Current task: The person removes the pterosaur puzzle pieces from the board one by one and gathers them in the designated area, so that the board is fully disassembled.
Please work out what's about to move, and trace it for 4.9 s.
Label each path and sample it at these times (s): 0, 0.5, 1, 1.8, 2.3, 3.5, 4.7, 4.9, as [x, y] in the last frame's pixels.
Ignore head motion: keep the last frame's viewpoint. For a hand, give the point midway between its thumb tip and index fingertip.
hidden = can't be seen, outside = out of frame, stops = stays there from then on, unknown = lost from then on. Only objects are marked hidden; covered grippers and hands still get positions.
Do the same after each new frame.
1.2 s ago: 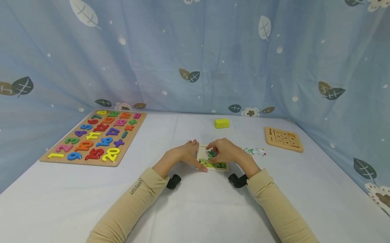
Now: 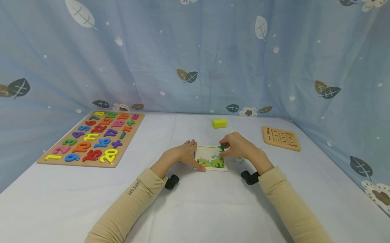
teal pterosaur body puzzle piece: [223, 148] [239, 152] [250, 156] [251, 157] [250, 161] stops
white and teal edge puzzle piece: [218, 157] [218, 157] [218, 157] [218, 157] [218, 157] [217, 155] [218, 151] [223, 150]
right hand: [218, 151] [236, 154] [246, 159] [247, 160] [243, 157] [214, 157] [216, 155] [220, 155]

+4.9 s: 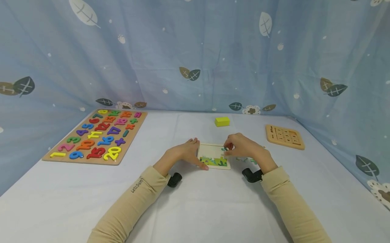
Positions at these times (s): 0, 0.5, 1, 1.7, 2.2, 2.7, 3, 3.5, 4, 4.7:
white and teal edge puzzle piece: [226, 148] [245, 148] [261, 154] [264, 157] stops
right hand: [223, 153] [242, 153] [258, 159] [261, 162] [257, 154] [235, 151] [222, 152] [205, 158] [203, 162] [201, 163]

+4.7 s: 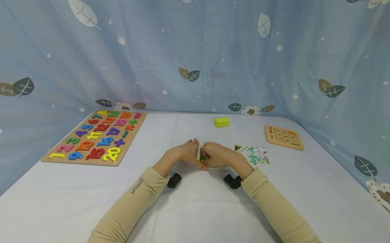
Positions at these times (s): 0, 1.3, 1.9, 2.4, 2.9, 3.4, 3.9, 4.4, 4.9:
green corner puzzle piece with dark patch: [204, 158] [211, 156] [226, 157] [236, 161] [241, 165] [242, 166] [241, 167] [241, 170] [241, 170]
right hand: [200, 164] [208, 160] [224, 162] [234, 166] [239, 170] [240, 171] [239, 170] [228, 161] [213, 162]

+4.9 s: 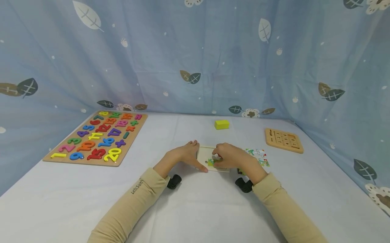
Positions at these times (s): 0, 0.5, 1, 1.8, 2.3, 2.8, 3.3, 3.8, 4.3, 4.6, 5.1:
light green edge puzzle piece: [212, 163] [211, 162] [212, 161] [212, 160] [221, 159] [239, 161] [253, 165] [255, 170] [255, 171] stops
right hand: [213, 163] [212, 166] [211, 166] [212, 162] [221, 161] [241, 166] [254, 171] [255, 175] [255, 175] [257, 175] [237, 167]

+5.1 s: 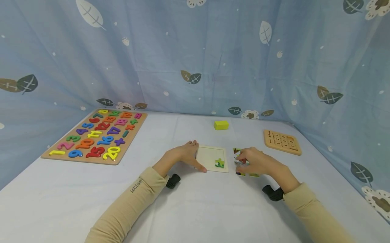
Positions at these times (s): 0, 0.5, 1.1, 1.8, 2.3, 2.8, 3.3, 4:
green leafy corner puzzle piece: [220, 163] [220, 163] [220, 161] [232, 160] [256, 162] [268, 168] [268, 171] [267, 172]
right hand: [236, 167] [220, 165] [218, 167] [230, 164] [252, 166] [266, 172] [266, 175] [265, 175]

